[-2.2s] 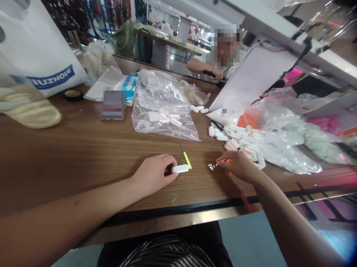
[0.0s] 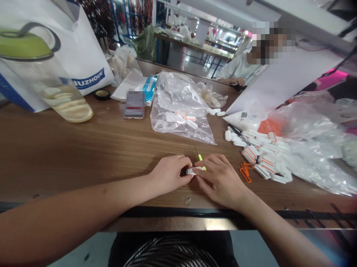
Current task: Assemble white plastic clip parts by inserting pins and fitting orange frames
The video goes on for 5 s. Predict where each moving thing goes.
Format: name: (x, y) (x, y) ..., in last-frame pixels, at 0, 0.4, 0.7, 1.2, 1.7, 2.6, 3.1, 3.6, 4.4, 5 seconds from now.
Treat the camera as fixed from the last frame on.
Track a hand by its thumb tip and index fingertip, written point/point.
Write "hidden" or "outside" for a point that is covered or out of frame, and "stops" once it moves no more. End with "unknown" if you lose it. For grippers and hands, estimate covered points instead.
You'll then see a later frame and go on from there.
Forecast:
small white pin: hidden hidden hidden (229, 170) (215, 168) (193, 170) hidden hidden hidden hidden
right hand: (201, 175)/(194, 175) (236, 170)/(233, 173) (234, 172)/(230, 175) (234, 171)/(231, 172) (219, 167)/(218, 171) (195, 170)/(195, 173) (199, 174)/(194, 175) (196, 177)/(194, 180) (193, 174)/(195, 179) (194, 174)/(193, 178)

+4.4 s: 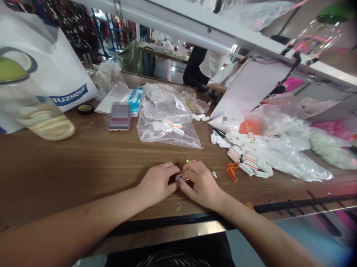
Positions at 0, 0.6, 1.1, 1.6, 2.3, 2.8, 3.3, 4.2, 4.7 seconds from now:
small white pin: hidden hidden hidden (213, 172) (195, 173) (182, 176) hidden hidden hidden
right hand: (181, 180)/(184, 185) (182, 180)/(182, 184) (220, 172)/(218, 175) (218, 172)/(216, 175) (198, 173)/(198, 176) (184, 176)/(185, 179) (187, 178)/(183, 181) (216, 174)/(215, 176) (221, 174)/(220, 176)

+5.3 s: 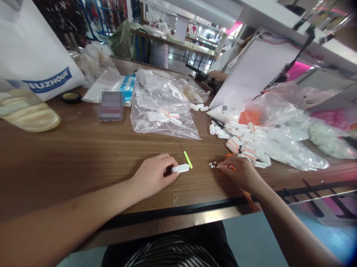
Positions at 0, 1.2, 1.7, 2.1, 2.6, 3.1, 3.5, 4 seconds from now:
small white pin: (218, 166) (180, 166) hidden hidden hidden hidden hidden hidden
small white pin: hidden hidden hidden hidden hidden (214, 163) (188, 162) (181, 166)
right hand: (221, 165)/(219, 168) (182, 166)/(183, 168) (185, 168)/(181, 169) (183, 173)/(178, 174) (221, 159)/(220, 162) (218, 162)/(217, 165) (191, 161)/(192, 165) (183, 165)/(184, 168)

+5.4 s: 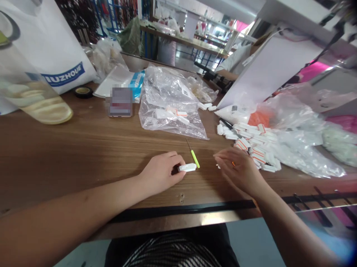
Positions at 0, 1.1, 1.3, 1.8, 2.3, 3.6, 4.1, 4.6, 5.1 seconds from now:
small white pin: hidden hidden hidden (219, 165) (193, 164) hidden hidden hidden hidden
right hand: (214, 162)/(210, 162) (224, 163)/(222, 167) (222, 164)/(221, 167) (222, 165)/(222, 168) (195, 164)/(196, 168) (193, 171)/(188, 172) (228, 165)/(226, 166) (227, 164)/(226, 168) (225, 165)/(224, 168)

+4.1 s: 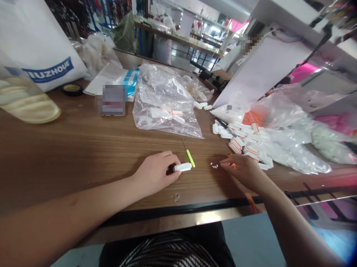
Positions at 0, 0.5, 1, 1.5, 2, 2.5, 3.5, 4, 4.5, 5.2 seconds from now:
small white pin: hidden hidden (217, 164) (186, 163) (185, 165) hidden hidden hidden hidden hidden
small white pin: hidden hidden hidden hidden hidden hidden hidden hidden (214, 165) (187, 164)
right hand: (223, 163)/(220, 165) (222, 162)/(221, 166) (219, 163)/(219, 166) (189, 164)/(188, 167) (187, 165)/(187, 168) (190, 171)/(185, 170) (218, 165)/(216, 167) (221, 166)/(217, 167) (216, 165)/(217, 168) (188, 164)/(190, 169)

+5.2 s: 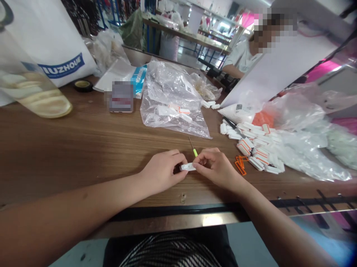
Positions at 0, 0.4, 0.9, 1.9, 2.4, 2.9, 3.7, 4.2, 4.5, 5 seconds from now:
small white pin: hidden hidden hidden hidden hidden hidden (219, 164) (201, 161) (194, 163) (195, 165)
right hand: (194, 164)/(196, 169) (195, 164)/(195, 169) (198, 167)/(195, 169) (223, 163)/(221, 166) (220, 161)/(222, 165) (225, 160)/(221, 162) (223, 162)/(223, 166) (205, 162)/(205, 166) (196, 162)/(197, 166) (197, 165)/(196, 167)

